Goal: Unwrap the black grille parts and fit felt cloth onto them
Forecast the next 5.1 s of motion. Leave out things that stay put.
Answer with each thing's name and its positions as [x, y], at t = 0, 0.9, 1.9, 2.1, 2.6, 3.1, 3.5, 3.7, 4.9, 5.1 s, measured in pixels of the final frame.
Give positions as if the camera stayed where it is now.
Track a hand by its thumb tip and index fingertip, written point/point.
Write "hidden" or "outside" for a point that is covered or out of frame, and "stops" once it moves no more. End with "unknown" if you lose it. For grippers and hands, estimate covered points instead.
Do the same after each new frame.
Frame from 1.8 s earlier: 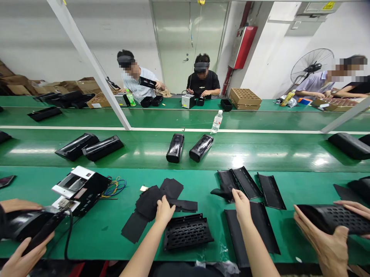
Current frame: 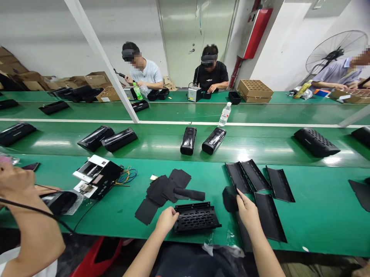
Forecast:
black perforated grille panel: [197, 217] [197, 218] [196, 196] [195, 192] [196, 195] [198, 199] [199, 195] [199, 197] [206, 188] [207, 188]
black felt sheet: [231, 199] [197, 218] [190, 194] [190, 191] [195, 197] [198, 200] [198, 196] [199, 198] [206, 190] [207, 189]
left hand: [177, 215]/[177, 214] [182, 216]/[180, 213] [169, 180]/[170, 180] [171, 179]/[172, 176] [181, 192]/[178, 181] [179, 183]/[169, 192] [178, 185]/[177, 181] [177, 184]/[177, 183] [179, 176]/[177, 166] [181, 175]/[179, 167]
right hand: [235, 198]/[234, 191] [210, 212]/[213, 210] [219, 196]/[216, 184] [219, 192]/[215, 186] [217, 188]/[209, 179] [219, 190]/[214, 183] [223, 185]/[220, 177] [224, 186]/[218, 179] [238, 178]/[230, 166] [239, 178]/[229, 169]

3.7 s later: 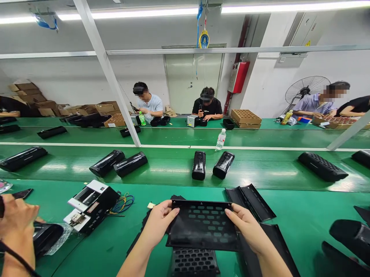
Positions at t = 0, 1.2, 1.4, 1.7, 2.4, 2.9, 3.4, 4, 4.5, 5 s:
black perforated grille panel: [202, 225] [209, 215] [209, 214] [207, 213] [222, 202] stops
black felt sheet: [202, 226] [209, 216] [209, 216] [207, 214] [222, 202] stops
black felt sheet: hidden hidden hidden hidden [192, 226] [187, 220] [185, 229] [200, 226] [203, 230] [197, 259]
left hand: [181, 210]/[180, 208] [182, 200]/[180, 190] [184, 200]/[182, 191] [184, 199]/[182, 194] [176, 228]/[179, 216] [184, 219]/[183, 224] [184, 210]/[187, 219] [184, 230]/[185, 212] [183, 221]/[188, 223] [184, 251]/[176, 258]
right hand: [226, 212]/[220, 204] [238, 203]/[231, 191] [239, 203]/[230, 194] [233, 211]/[233, 216] [229, 216]/[233, 218] [223, 219]/[228, 213] [195, 227]/[192, 212] [214, 214]/[215, 225] [221, 214]/[224, 229] [208, 243]/[214, 249]

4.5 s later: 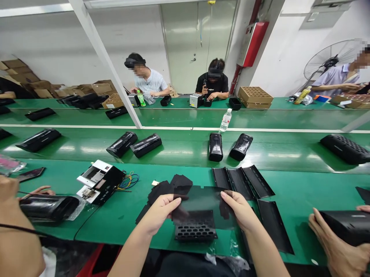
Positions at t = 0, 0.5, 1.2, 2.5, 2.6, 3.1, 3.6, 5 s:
black perforated grille panel: [195, 226] [195, 226] [196, 224] [202, 205] [202, 206] [258, 191] [267, 185] [263, 182]
black felt sheet: [202, 206] [196, 225] [196, 225] [203, 206] [203, 207] [258, 190] [266, 184] [263, 182]
black felt sheet: hidden hidden hidden hidden hidden hidden [166, 192] [177, 192]
small stack of black felt sheets: hidden hidden hidden hidden hidden hidden [166, 192] [177, 192]
left hand: [182, 199]/[188, 200] [185, 220]/[177, 226] [180, 227]/[177, 226] [181, 203]/[179, 194] [182, 203]/[180, 195] [171, 197]/[168, 190] [170, 199]/[169, 197] [173, 187]/[174, 181]
right hand: [221, 193]/[223, 205] [206, 214]/[212, 219] [211, 221]/[214, 217] [222, 201]/[222, 199] [222, 203]/[221, 201] [259, 199]/[264, 204] [273, 193]/[271, 193] [267, 189]/[270, 190]

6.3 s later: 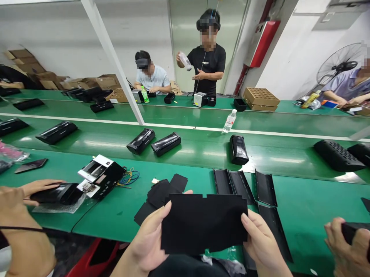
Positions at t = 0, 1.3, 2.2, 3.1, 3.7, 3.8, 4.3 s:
black felt sheet: [205, 223] [211, 239] [196, 217] [246, 191] [212, 202] [214, 199] hidden
small stack of black felt sheets: [205, 223] [211, 239] [194, 217] [181, 192] [184, 192] stops
left hand: [171, 204]/[189, 193] [165, 213]/[185, 200] [197, 215]/[201, 205] [174, 194]/[176, 188] [202, 204]/[202, 198] [199, 202]/[198, 197] [182, 209]/[182, 206]
right hand: [241, 217]/[227, 207] [259, 228]/[247, 219] [201, 218]/[201, 227] [259, 191]/[256, 186] [227, 192]/[218, 189] [233, 192]/[221, 188] unknown

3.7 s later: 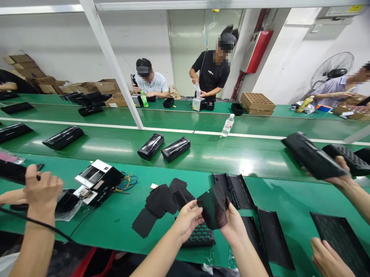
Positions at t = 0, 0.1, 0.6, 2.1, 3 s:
black perforated grille panel: [198, 235] [198, 235] [198, 235] [203, 217] [209, 213]
black felt sheet: [213, 207] [214, 204] hidden [203, 219] [208, 214]
left hand: [203, 209]/[203, 203] [199, 207]/[198, 202] [182, 215]/[182, 212] [188, 215]/[186, 206] [185, 208]/[180, 194]

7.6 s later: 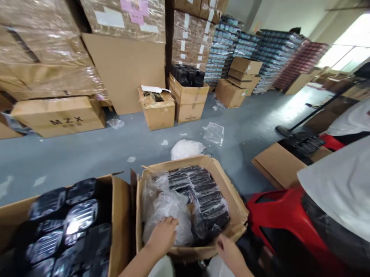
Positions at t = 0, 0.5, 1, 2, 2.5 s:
black perforated grille panel: hidden [202, 246] [199, 246] [203, 228] [226, 206]
clear plastic wrapper: hidden [202, 246] [199, 246] [197, 224] [181, 224]
left hand: [174, 234]/[178, 230] [187, 244]/[193, 231] [179, 232]/[178, 225] [189, 212]/[187, 221] [192, 218]/[189, 216]
right hand: [217, 231]/[217, 229] [222, 252]/[214, 241] [214, 247]/[211, 244] [217, 221]/[214, 220] [227, 216]/[227, 210]

